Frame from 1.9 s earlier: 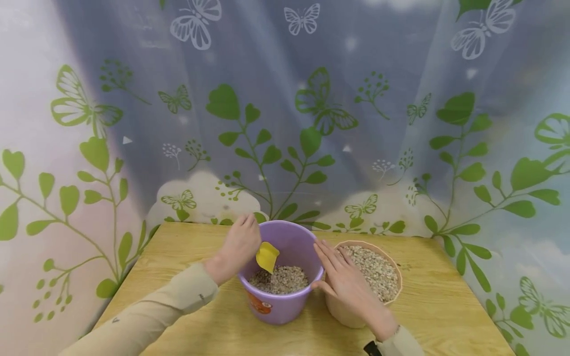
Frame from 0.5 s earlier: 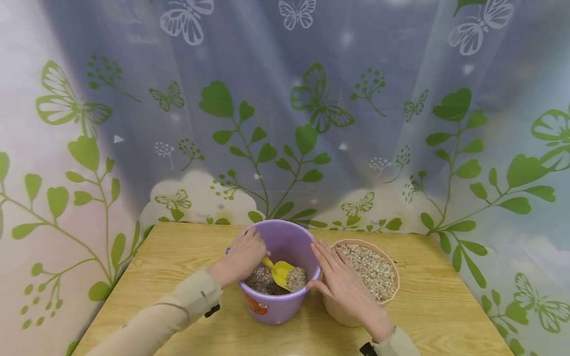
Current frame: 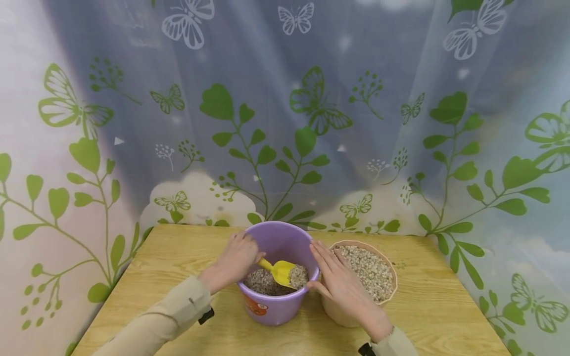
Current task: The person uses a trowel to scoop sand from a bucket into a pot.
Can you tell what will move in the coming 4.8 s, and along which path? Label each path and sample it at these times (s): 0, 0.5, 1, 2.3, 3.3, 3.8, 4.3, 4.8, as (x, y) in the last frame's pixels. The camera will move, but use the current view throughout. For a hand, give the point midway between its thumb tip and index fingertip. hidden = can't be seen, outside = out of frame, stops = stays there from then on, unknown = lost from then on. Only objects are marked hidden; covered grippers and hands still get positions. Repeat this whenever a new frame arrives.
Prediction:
yellow plastic trowel: (278, 270) (276, 261) (268, 255) (303, 240) (357, 265) (347, 258) (332, 248) (320, 236)
left hand: (260, 252) (252, 247) (243, 244) (276, 228) (335, 246) (328, 242) (313, 221) (294, 214)
right hand: (309, 259) (308, 259) (308, 259) (382, 273) (382, 274) unknown

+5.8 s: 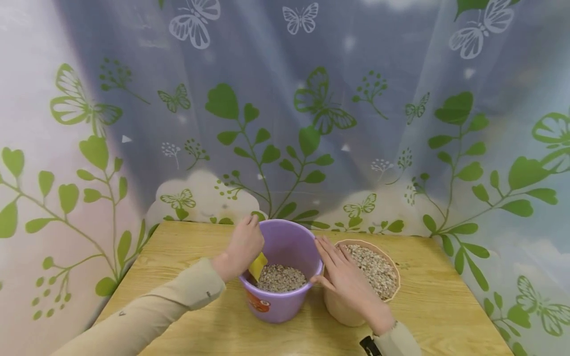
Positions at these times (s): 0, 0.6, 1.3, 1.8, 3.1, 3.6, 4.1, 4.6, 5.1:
yellow plastic trowel: (257, 263) (263, 277) (280, 270) (279, 257) (271, 246) (298, 241) (341, 255) (353, 264) (348, 262)
left hand: (254, 236) (257, 254) (267, 255) (257, 247) (248, 235) (271, 231) (316, 241) (333, 249) (331, 245)

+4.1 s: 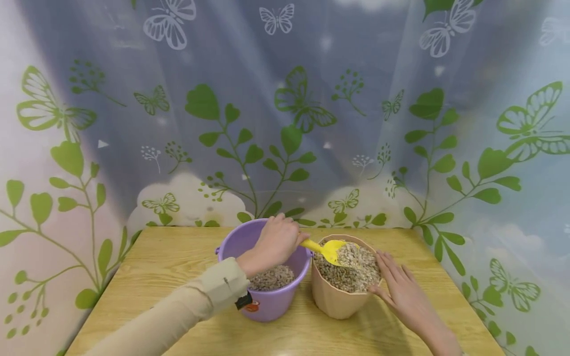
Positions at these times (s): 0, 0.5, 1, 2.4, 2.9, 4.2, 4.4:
yellow plastic trowel: (326, 250) (338, 259) (332, 257) (293, 229) (244, 262) (263, 271) (267, 271)
left hand: (302, 238) (318, 245) (316, 241) (266, 215) (232, 237) (254, 255) (254, 255)
right hand: (367, 266) (367, 266) (366, 265) (353, 259) (307, 251) (300, 253) (300, 253)

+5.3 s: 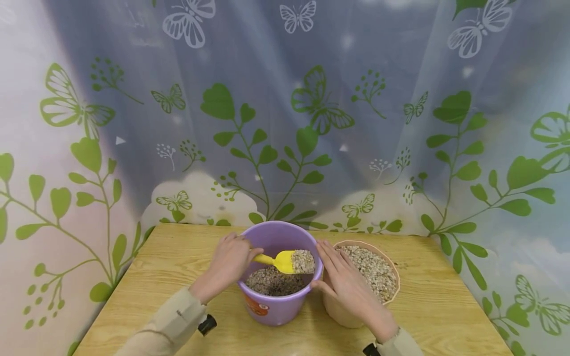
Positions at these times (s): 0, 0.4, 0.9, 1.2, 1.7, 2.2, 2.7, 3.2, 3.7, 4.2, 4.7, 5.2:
yellow plastic trowel: (281, 262) (277, 257) (269, 256) (268, 256) (269, 255) (289, 240) (332, 236) (351, 253) (353, 252) (338, 241) (336, 236) (307, 228)
left hand: (258, 252) (254, 249) (245, 248) (244, 247) (245, 245) (264, 230) (305, 226) (329, 240) (336, 236) (323, 220) (316, 209) (279, 214)

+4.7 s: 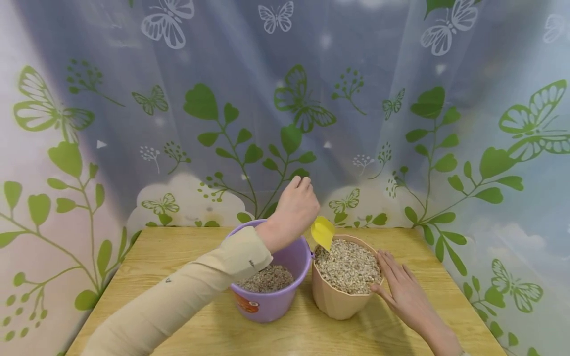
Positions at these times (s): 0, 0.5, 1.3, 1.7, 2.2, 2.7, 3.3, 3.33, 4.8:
yellow plastic trowel: (322, 230) (293, 224) (250, 264) (259, 263) (269, 271) (270, 267) (263, 250) (262, 250) (257, 241)
left hand: (301, 205) (265, 212) (239, 242) (246, 244) (259, 248) (253, 249) (239, 243) (239, 243) (232, 233)
right hand: (368, 264) (363, 262) (300, 254) (299, 255) (299, 255) (299, 255) (299, 255) (299, 255) (367, 262)

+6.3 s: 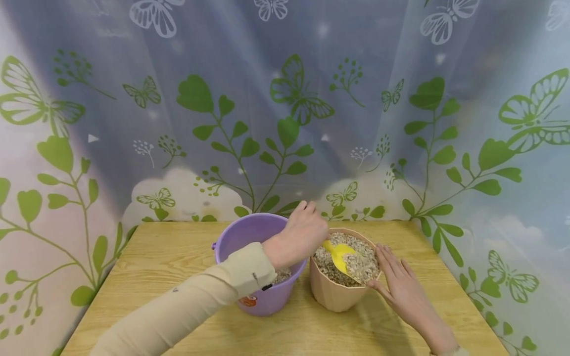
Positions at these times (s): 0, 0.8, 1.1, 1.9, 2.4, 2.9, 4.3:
yellow plastic trowel: (337, 252) (319, 242) (314, 229) (242, 259) (248, 275) (262, 271) (261, 252)
left hand: (321, 236) (300, 213) (290, 208) (231, 236) (241, 249) (254, 252) (239, 245)

